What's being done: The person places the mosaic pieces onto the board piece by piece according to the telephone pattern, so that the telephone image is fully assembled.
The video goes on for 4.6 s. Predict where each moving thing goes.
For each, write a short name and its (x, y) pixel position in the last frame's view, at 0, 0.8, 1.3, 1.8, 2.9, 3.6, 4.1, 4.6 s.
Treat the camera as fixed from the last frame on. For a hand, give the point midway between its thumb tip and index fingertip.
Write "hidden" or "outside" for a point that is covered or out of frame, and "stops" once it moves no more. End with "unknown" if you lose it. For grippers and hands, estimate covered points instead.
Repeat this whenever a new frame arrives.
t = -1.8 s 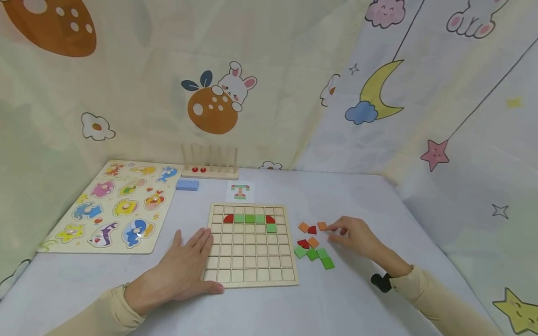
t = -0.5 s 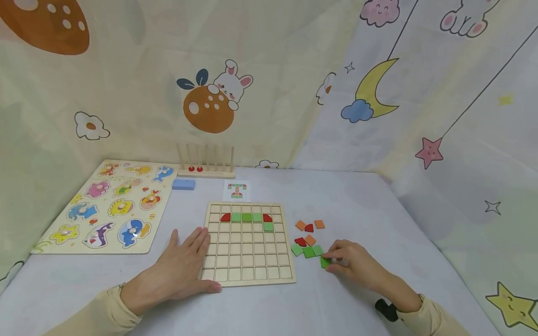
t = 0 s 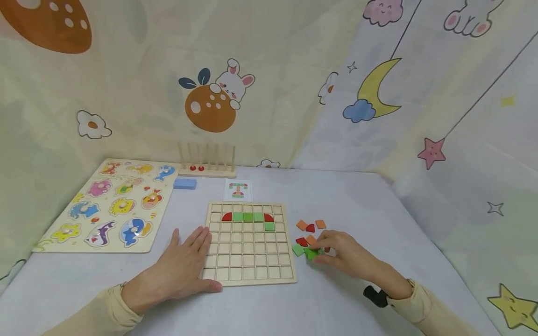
green square tile: (312, 254) (241, 224) (227, 222) (225, 227) stops
right hand: (313, 258) (240, 226) (226, 223) (224, 230) (230, 228) (301, 223) (313, 228) (305, 228)

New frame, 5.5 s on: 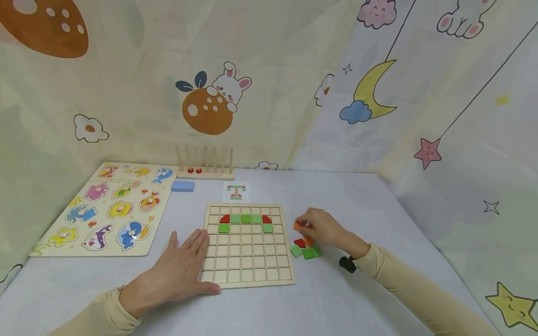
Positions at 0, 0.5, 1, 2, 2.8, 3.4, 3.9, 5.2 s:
orange square tile: (298, 226) (273, 223) (250, 226) (245, 229) stops
right hand: (299, 228) (273, 225) (248, 228) (245, 231) (278, 224) (317, 243) (311, 246) (302, 237)

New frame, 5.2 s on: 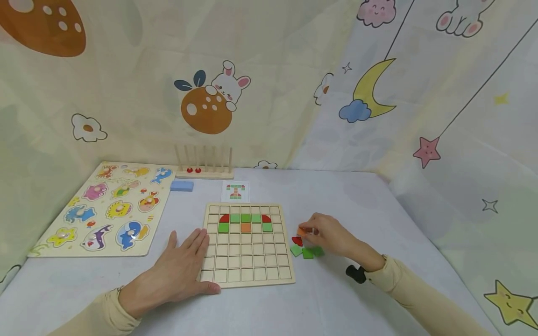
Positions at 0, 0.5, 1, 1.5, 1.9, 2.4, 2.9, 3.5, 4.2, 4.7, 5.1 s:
orange square tile: (302, 232) (258, 236) (245, 238) stops
orange square tile: (318, 224) (318, 224) (318, 224) (318, 224) (318, 224) (318, 224) (318, 224) (318, 224) (319, 224) (304, 226) (266, 239)
right hand: (302, 236) (258, 237) (244, 241) (245, 241) (245, 241) (249, 239) (308, 221) (322, 226) (320, 227) (304, 228) (266, 242)

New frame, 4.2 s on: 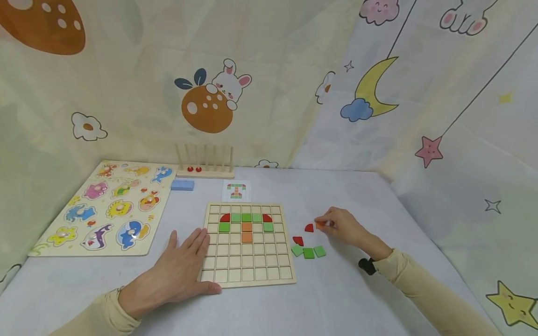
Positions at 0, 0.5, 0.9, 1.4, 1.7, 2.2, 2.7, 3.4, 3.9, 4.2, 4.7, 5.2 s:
orange square tile: (320, 224) (305, 226) (267, 239) (244, 248) stops
red quarter-circle tile: (309, 228) (309, 228) (309, 228) (309, 228) (309, 228) (309, 228) (309, 228) (309, 228) (309, 228) (309, 228) (297, 231) (250, 242)
right hand: (321, 227) (305, 228) (267, 242) (243, 254) (244, 253) (245, 253) (251, 249) (315, 229) (311, 230) (310, 232) (297, 234) (250, 245)

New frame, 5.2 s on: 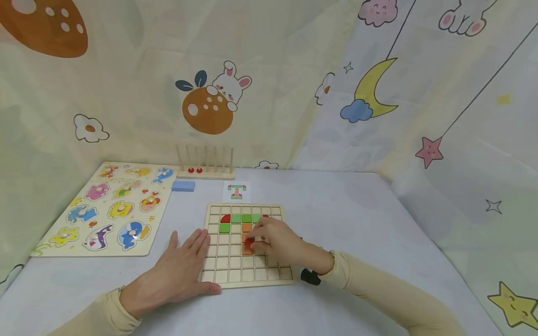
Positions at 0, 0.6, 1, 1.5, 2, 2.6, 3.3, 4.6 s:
red quarter-circle tile: (250, 243) (235, 251) stops
right hand: (250, 245) (234, 254) (234, 254) (236, 252) (276, 236) (300, 242) stops

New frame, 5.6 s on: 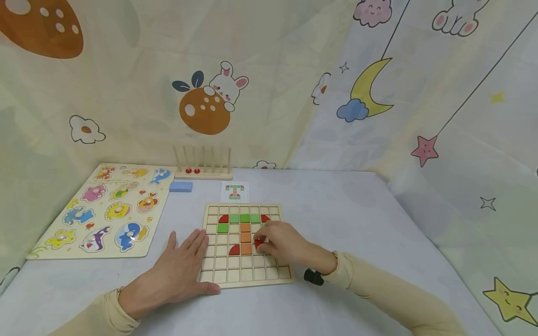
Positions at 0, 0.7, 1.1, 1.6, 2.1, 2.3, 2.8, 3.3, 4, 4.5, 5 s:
light green square tile: (295, 250) (295, 250) (295, 250) (295, 250) (295, 250) (295, 250) (294, 249) (297, 248) (270, 253) (237, 260) (232, 263)
right hand: (257, 248) (254, 252) (254, 252) (263, 247) (299, 245) (299, 250) (295, 253) (297, 252) (271, 256) (237, 264) (231, 267)

